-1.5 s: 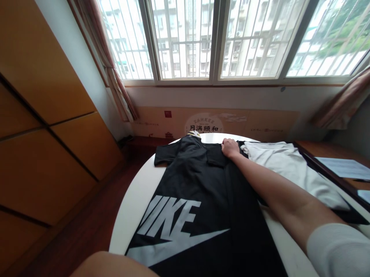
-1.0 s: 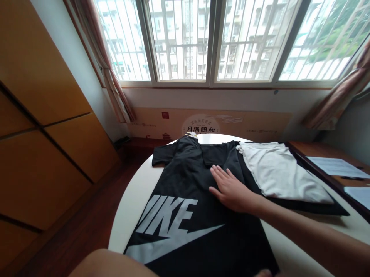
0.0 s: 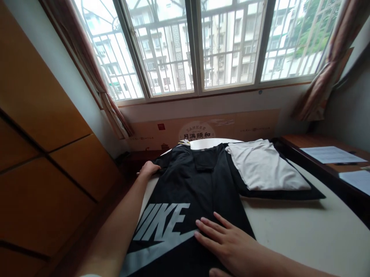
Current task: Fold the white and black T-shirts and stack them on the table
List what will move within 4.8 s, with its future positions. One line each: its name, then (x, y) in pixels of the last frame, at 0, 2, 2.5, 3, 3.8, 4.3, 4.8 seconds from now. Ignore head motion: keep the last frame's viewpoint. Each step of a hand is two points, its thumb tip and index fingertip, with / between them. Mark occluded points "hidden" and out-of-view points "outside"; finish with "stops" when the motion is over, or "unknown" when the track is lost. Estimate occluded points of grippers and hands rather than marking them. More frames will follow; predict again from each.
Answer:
black Nike T-shirt: (188, 204) (216, 209) (212, 205) (213, 200) (208, 205) (209, 203) (212, 203)
left hand: (162, 170)/(157, 168) outside/(198, 275) (185, 193)/(182, 198) (190, 149)/(190, 147) (185, 202)/(179, 206) (186, 225)/(174, 233) (183, 198)/(178, 205)
right hand: outside/(192, 237) (234, 170)/(230, 168) (219, 152)/(219, 147) (221, 147)/(216, 146) (189, 154)/(187, 147) (184, 149)/(182, 148) (202, 151)/(200, 146)

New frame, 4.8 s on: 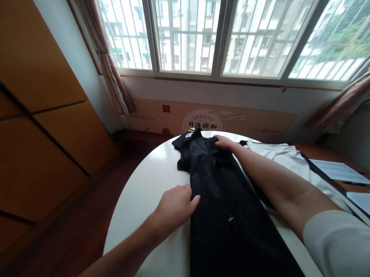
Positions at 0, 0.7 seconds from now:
left hand: (198, 196)/(190, 203) (198, 158)/(193, 161)
right hand: (215, 143)/(213, 137) (231, 156)/(238, 154)

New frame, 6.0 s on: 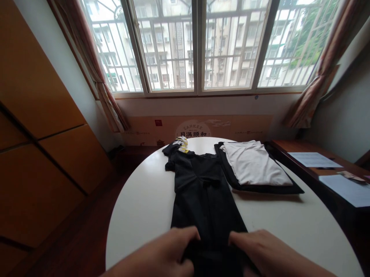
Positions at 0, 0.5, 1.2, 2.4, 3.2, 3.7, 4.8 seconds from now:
black Nike T-shirt: (205, 206) (203, 186) (202, 183) (202, 220) (203, 212) (203, 224) (198, 217)
left hand: (190, 252)/(201, 249) (185, 152)/(186, 151) (181, 150)/(179, 146) (202, 256)/(203, 223) (198, 260)/(202, 215) (179, 267)/(176, 212) (183, 193)/(182, 187)
right hand: (238, 253)/(224, 248) (214, 152)/(209, 150) (212, 154)/(211, 152) (209, 260)/(196, 223) outside/(197, 228) unknown

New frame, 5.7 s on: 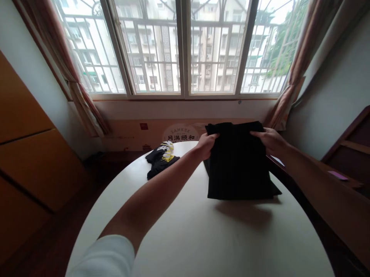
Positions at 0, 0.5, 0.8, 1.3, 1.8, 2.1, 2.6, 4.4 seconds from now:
black Nike T-shirt: (238, 160) (240, 164) (236, 165) (238, 164) (235, 169) (226, 158) stops
black T-shirt with yellow and white print: (162, 159) (162, 159) (162, 159) (162, 159) (162, 159) (162, 159) (172, 166) (198, 183)
right hand: (248, 134)/(248, 133) (236, 145)/(237, 146) (235, 146)/(240, 142) (218, 158)/(218, 153) (224, 157)/(226, 151) (203, 176)/(201, 168) (194, 194)/(191, 176) (240, 155)/(237, 158)

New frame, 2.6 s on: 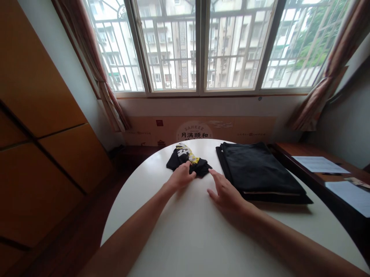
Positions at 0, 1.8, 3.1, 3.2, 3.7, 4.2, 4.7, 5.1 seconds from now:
black T-shirt with yellow and white print: (188, 161) (213, 180) (212, 180) (212, 180) (203, 172) (210, 175) (211, 176) (206, 165)
left hand: (195, 173)/(194, 169) (155, 163)/(158, 161) unknown
right hand: (209, 190)/(207, 171) (262, 153)/(258, 157) (236, 167)/(232, 165) (237, 174)/(231, 170) (253, 170)/(249, 170) (267, 174)/(265, 170) (250, 156)/(250, 158) (242, 145)/(245, 147)

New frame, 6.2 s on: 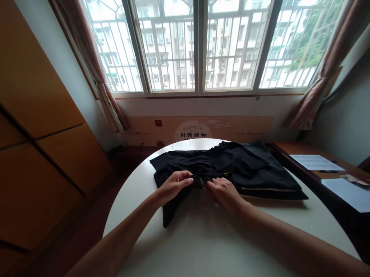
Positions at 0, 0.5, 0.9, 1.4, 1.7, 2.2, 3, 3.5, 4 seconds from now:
black T-shirt with yellow and white print: (202, 165) (198, 175) (198, 181) (206, 196) (205, 198) (209, 197) (202, 200) (199, 200) (195, 201)
left hand: (195, 179)/(192, 181) (175, 173)/(180, 167) (177, 173)/(173, 162) (171, 166)/(163, 163) (167, 162)/(159, 158) (175, 169)/(178, 164) (182, 199)/(167, 200) (173, 224)/(155, 222) unknown
right hand: (209, 187)/(209, 191) (224, 201)/(221, 201) (217, 230)/(213, 232) (238, 276)/(252, 270) outside/(258, 276) (211, 177)/(209, 164) unknown

